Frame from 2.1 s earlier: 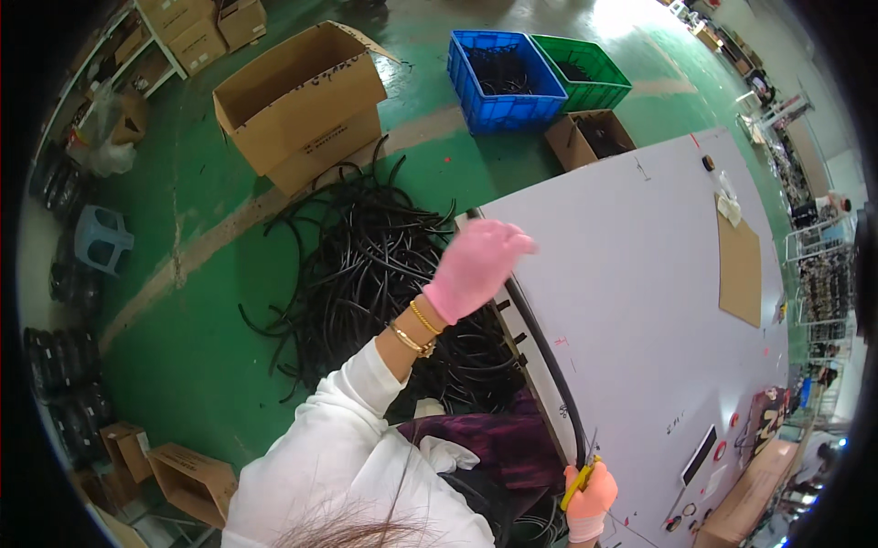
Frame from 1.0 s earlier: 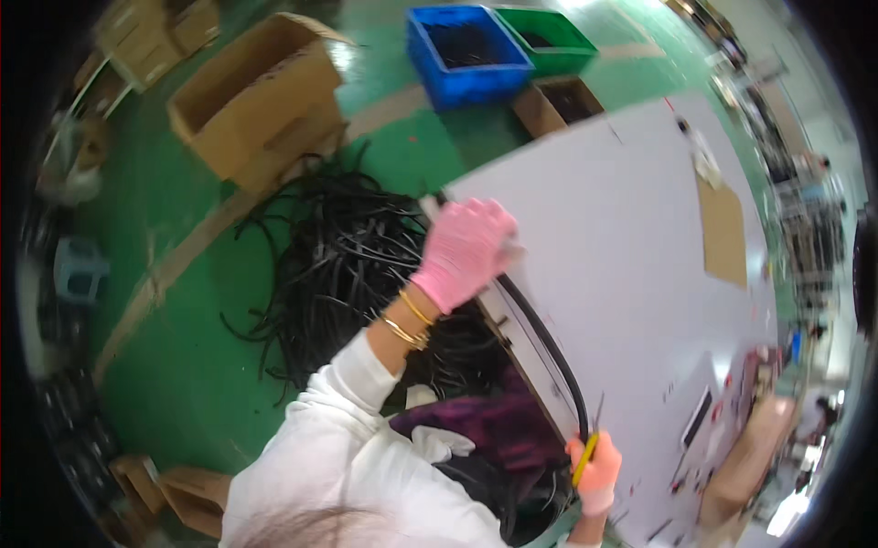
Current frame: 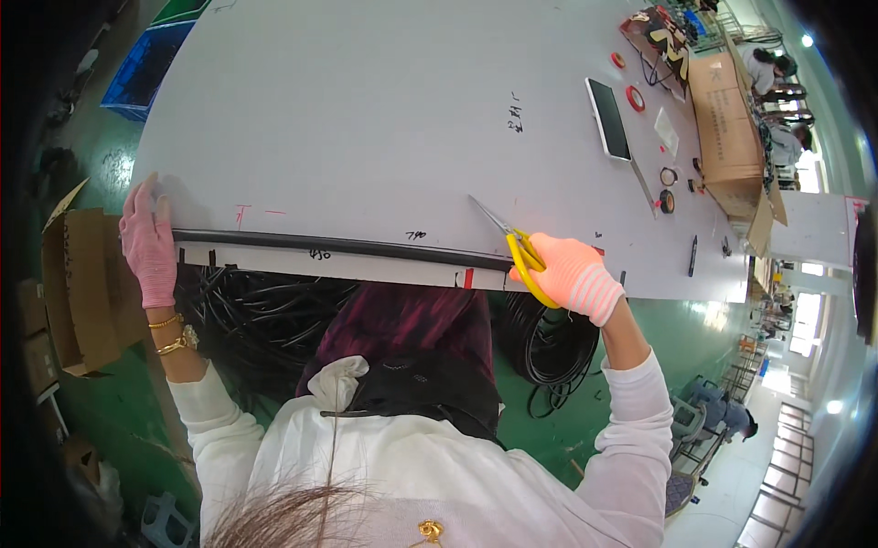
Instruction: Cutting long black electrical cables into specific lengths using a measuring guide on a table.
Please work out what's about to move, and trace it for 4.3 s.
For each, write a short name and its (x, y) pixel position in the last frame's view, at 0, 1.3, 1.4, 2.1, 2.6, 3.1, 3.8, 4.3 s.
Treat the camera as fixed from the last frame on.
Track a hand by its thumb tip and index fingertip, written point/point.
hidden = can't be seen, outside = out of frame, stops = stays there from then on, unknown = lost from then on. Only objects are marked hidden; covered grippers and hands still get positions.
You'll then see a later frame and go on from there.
yellow-handled scissors: (516, 242) (514, 244) (512, 243) (496, 241) (491, 239) (545, 344) (485, 364) (483, 370)
long black cable: (350, 247) (349, 256) (350, 257) (336, 258) (347, 265) (363, 264) (528, 316) (537, 321)
left hand: (161, 202)/(150, 176) (155, 201)/(147, 177) (155, 201)/(147, 176) (465, 281)/(471, 249) (477, 274)/(474, 250) (479, 277)/(477, 265) (504, 329)/(493, 321) (499, 331)/(517, 312)
right hand: (517, 267)/(538, 259) (516, 265)/(531, 262) (513, 268)/(533, 262) (507, 259)/(522, 253) (499, 257)/(513, 252) (516, 351)/(523, 347) (459, 382)/(464, 366) (464, 381)/(460, 378)

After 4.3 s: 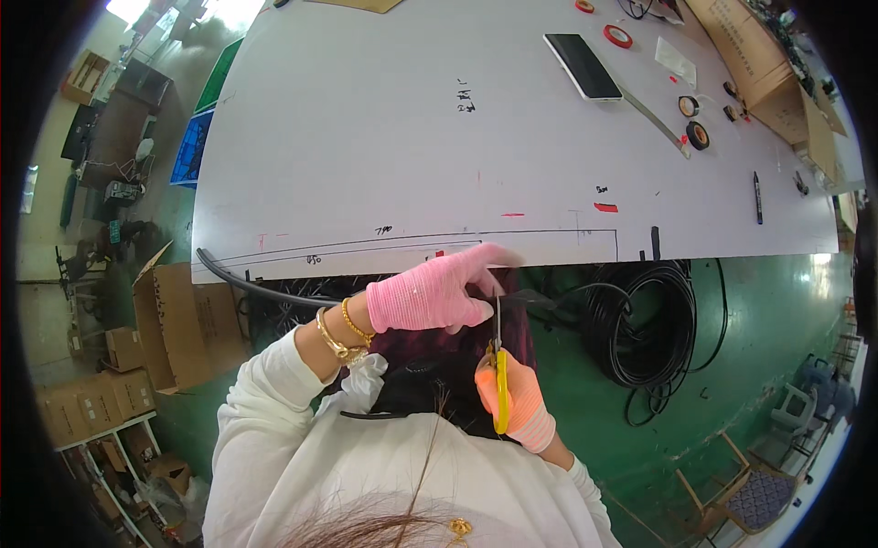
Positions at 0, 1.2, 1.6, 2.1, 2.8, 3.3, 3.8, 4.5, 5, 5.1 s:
yellow-handled scissors: (499, 363) (512, 336) (299, 328) (416, 283) (377, 277) (376, 253) (377, 250) (456, 274) (516, 225) (511, 226)
long black cable: (528, 297) (497, 340) (208, 344) (289, 253) (280, 264) (282, 254) (283, 255) (305, 276) (343, 261) (346, 261)
cut length of black cable: (281, 295) (216, 378) hidden hidden hidden hidden hidden hidden hidden hidden
left hand: (478, 311)/(506, 291) (290, 338)/(287, 306) (328, 312)/(349, 291) (219, 247)/(237, 225) (246, 239)/(239, 260) (239, 238)/(238, 255) (234, 241)/(236, 256) (227, 255)/(218, 263) (222, 253)/(210, 266) (222, 254)/(210, 266)
right hand: (470, 373)/(479, 372) (477, 335)/(489, 328) (328, 347)/(341, 315) (406, 302)/(417, 281) (389, 278)/(376, 270) (379, 272)/(375, 250) (379, 270)/(374, 246) (441, 303)/(457, 279) (504, 250)/(538, 244) (507, 248)/(539, 242)

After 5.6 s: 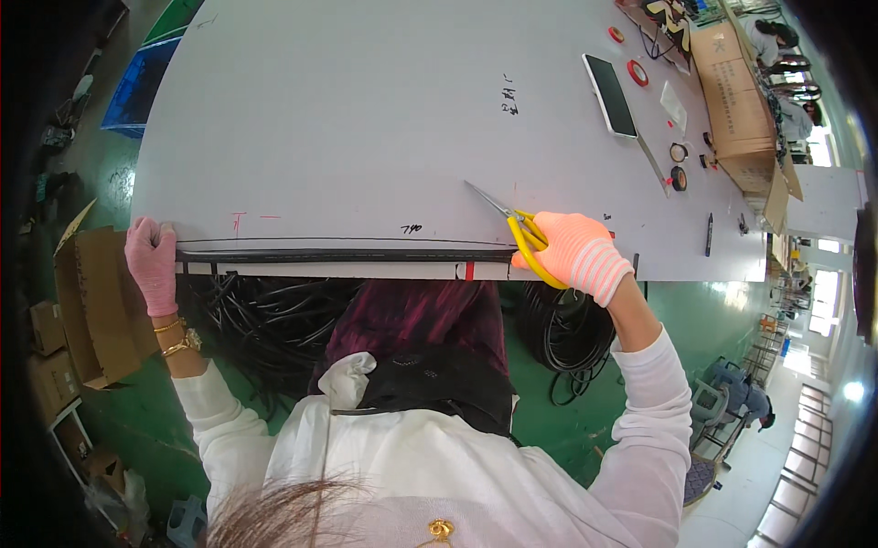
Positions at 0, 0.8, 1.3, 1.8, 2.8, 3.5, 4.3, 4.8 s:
yellow-handled scissors: (519, 226) (497, 223) (579, 318) (505, 356) (497, 363) (529, 330) (499, 301) (533, 267)
long black cable: (350, 255) (339, 240) (360, 230) (551, 303) (571, 314) (506, 323) (332, 257) (277, 245)
left hand: (165, 227)/(151, 245) (489, 262)/(481, 242) (481, 251)/(480, 240) (515, 306)/(505, 299) (511, 328)/(545, 317) (441, 338)/(481, 310) (397, 328)/(411, 334) (171, 238)/(148, 231)
right hand: (521, 250)/(545, 246) (505, 244)/(523, 236) (542, 327)/(547, 322) (480, 385)/(478, 351) (472, 375)/(473, 374) (513, 343)/(539, 329) (474, 333)/(485, 301) (512, 281)/(527, 259)

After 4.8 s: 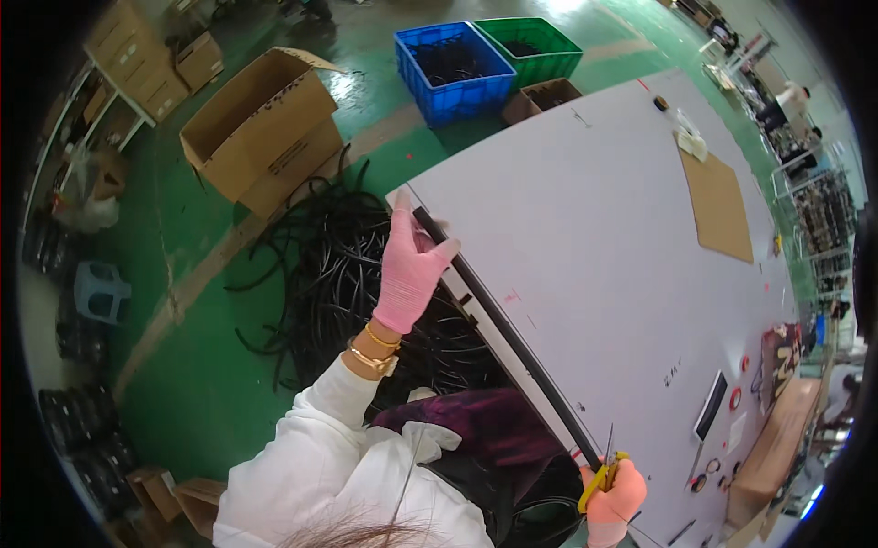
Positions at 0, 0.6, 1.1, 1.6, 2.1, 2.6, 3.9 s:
yellow-handled scissors: (604, 474) (585, 450) (587, 441) (585, 439) (571, 434) (567, 435) (603, 449)
long black cable: (514, 336) (509, 321) (512, 317) (510, 317) (504, 329) (503, 335) (530, 376)
left hand: (457, 238)/(439, 202) (490, 250)/(462, 247) (490, 246)/(462, 246) (488, 247)/(462, 244) (473, 243)/(448, 239) (463, 236)/(443, 234) (444, 211)/(419, 209)
right hand: (583, 473)/(606, 468) (562, 450)/(587, 442) (568, 446)/(594, 433) (565, 444)/(591, 431) (550, 437)/(577, 434) (549, 444)/(573, 432) (599, 461)/(607, 465)

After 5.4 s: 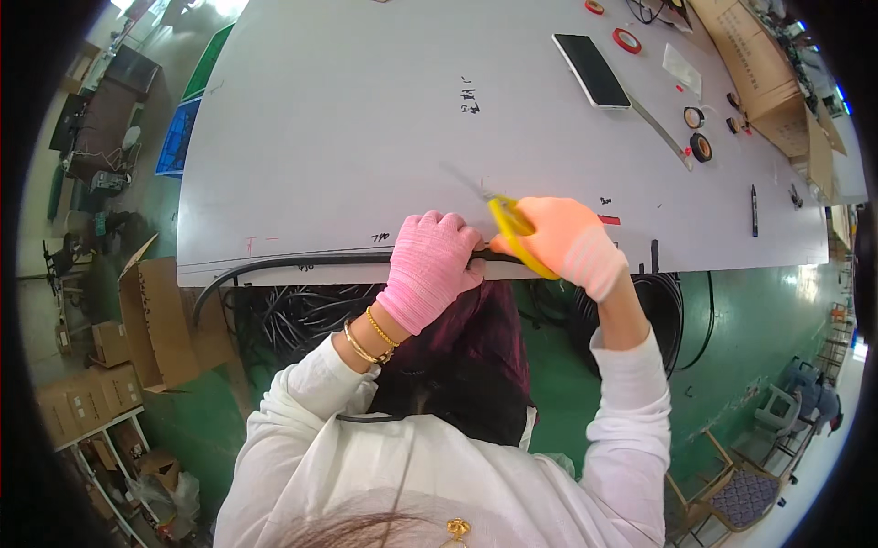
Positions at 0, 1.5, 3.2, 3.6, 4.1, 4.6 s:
yellow-handled scissors: (503, 219) (496, 357) (512, 289) (487, 275) (468, 274) (480, 267)
long black cable: (336, 258) (551, 281) (306, 256) (296, 240) (293, 249) (298, 250)
left hand: (473, 262)/(466, 245) (479, 302)/(518, 288) (202, 255)/(216, 247) (217, 245)/(203, 249) (222, 236)/(224, 252) (221, 238)/(221, 259)
right hand: (505, 231)/(525, 223) (465, 363)/(478, 369) (487, 292)/(505, 277) (482, 284)/(483, 272) (455, 279)/(466, 262) (472, 281)/(475, 257)

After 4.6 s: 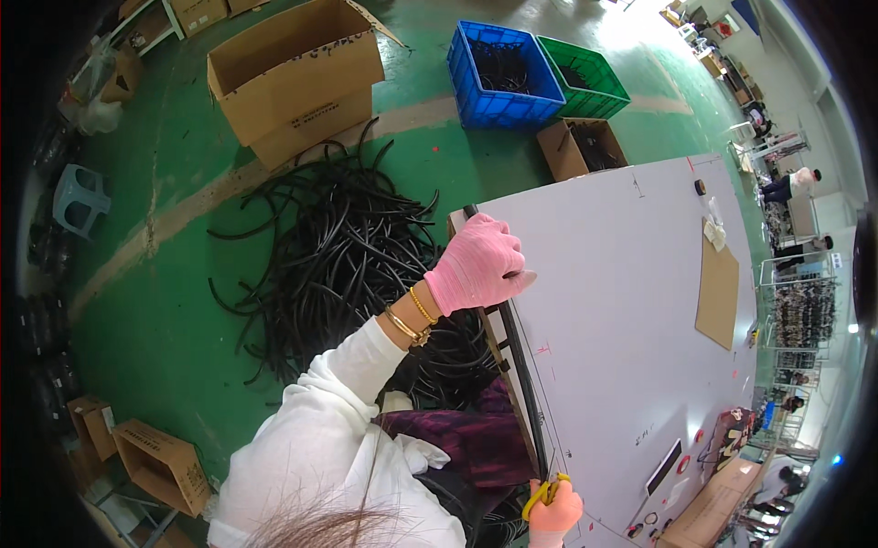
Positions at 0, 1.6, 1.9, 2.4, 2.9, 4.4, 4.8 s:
yellow-handled scissors: (546, 489) (566, 484) (569, 482) (565, 476) (566, 474) (486, 524) (488, 531)
long black cable: (521, 363) (527, 416) (526, 416) (534, 405) (541, 415) (551, 532) (558, 541)
left hand: (526, 280)/(499, 278) (487, 232)/(466, 227) (484, 229)/(465, 223) (546, 488)/(563, 479) (549, 483)/(559, 474) (542, 520)/(540, 511) (544, 527)/(550, 532)
right hand: (530, 485)/(553, 485) (562, 496)/(564, 500) (562, 495)/(563, 501) (561, 491)/(562, 492) (561, 489)/(560, 490) (482, 521)/(471, 513) (482, 526)/(472, 526)

